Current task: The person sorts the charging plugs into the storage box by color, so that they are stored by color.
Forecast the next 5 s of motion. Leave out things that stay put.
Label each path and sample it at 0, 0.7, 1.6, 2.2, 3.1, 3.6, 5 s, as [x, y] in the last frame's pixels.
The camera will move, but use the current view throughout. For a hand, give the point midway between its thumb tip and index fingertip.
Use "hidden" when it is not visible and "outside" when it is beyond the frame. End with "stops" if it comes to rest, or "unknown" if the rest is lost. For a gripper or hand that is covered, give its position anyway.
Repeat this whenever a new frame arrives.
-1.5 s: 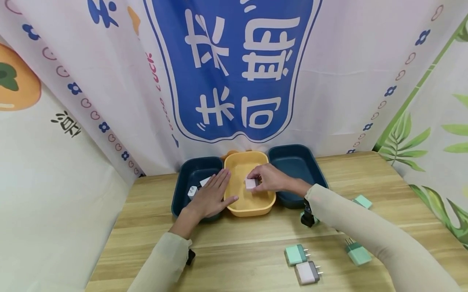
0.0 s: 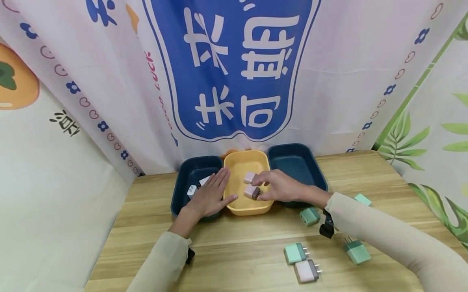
pink charging plug: [306, 271] [306, 271] [306, 271] [306, 271] [306, 272] [305, 274] [292, 237]
right hand: [248, 193] [264, 213] [286, 253] [294, 267] [297, 274] [296, 276] [284, 239]

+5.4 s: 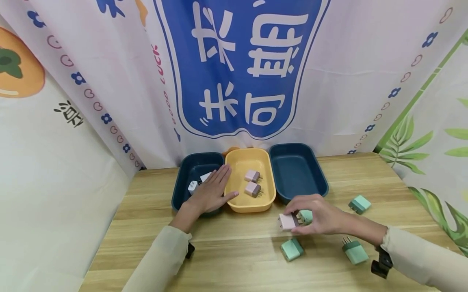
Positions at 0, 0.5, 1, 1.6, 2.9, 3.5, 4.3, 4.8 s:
pink charging plug: [289, 221] [281, 204] [273, 193] [265, 189] [258, 193] [259, 200] stops
right hand: [280, 222] [274, 205] [265, 195] [256, 190] [250, 195] [252, 193] [261, 196] [268, 198]

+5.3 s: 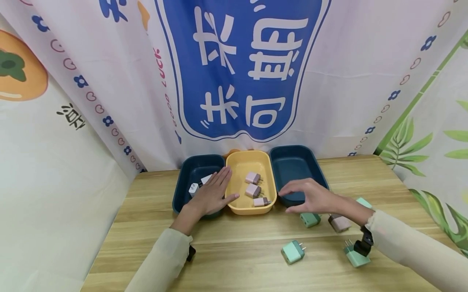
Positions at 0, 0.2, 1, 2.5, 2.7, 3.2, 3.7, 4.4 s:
right hand: [276, 203] [279, 205] [294, 212] [320, 220] [322, 221] [326, 223] stops

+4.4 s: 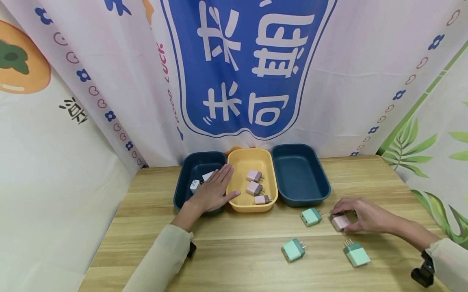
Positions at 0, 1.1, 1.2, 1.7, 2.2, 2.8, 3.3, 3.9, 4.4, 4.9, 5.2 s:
pink charging plug: [341, 221] [337, 215] [337, 214] [327, 208] [313, 201] [296, 195] [285, 191] [274, 187] [269, 185] [269, 184] [266, 188]
right hand: [329, 223] [327, 217] [326, 216] [318, 208] [303, 202] [288, 196] [276, 192] [265, 189] [260, 185] [260, 184] [262, 180]

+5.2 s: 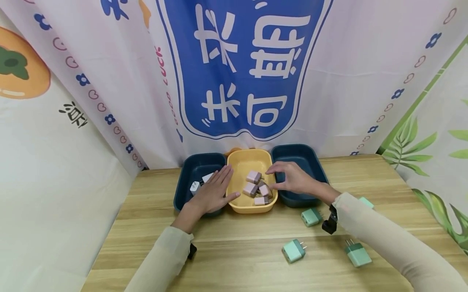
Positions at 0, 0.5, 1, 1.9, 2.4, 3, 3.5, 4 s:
left hand: [229, 181] [230, 181] [235, 176] [256, 177] [267, 179] [277, 182] stops
right hand: [261, 181] [268, 183] [277, 192] [282, 222] [281, 241] [281, 250] stops

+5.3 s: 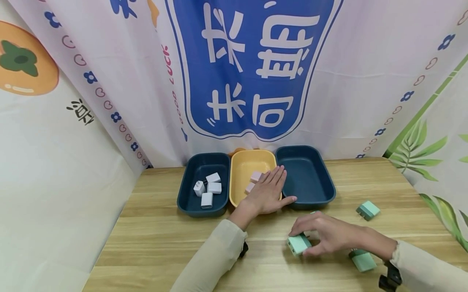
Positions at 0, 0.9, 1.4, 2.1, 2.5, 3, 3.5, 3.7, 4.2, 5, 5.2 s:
mint green charging plug: [299, 243] [306, 221] [312, 211] [317, 196] [317, 188] [315, 178] [312, 172] [310, 171] [308, 168] [306, 167] [304, 174]
right hand: [288, 244] [297, 222] [303, 213] [308, 197] [308, 188] [306, 179] [303, 173] [302, 172] [300, 168] stops

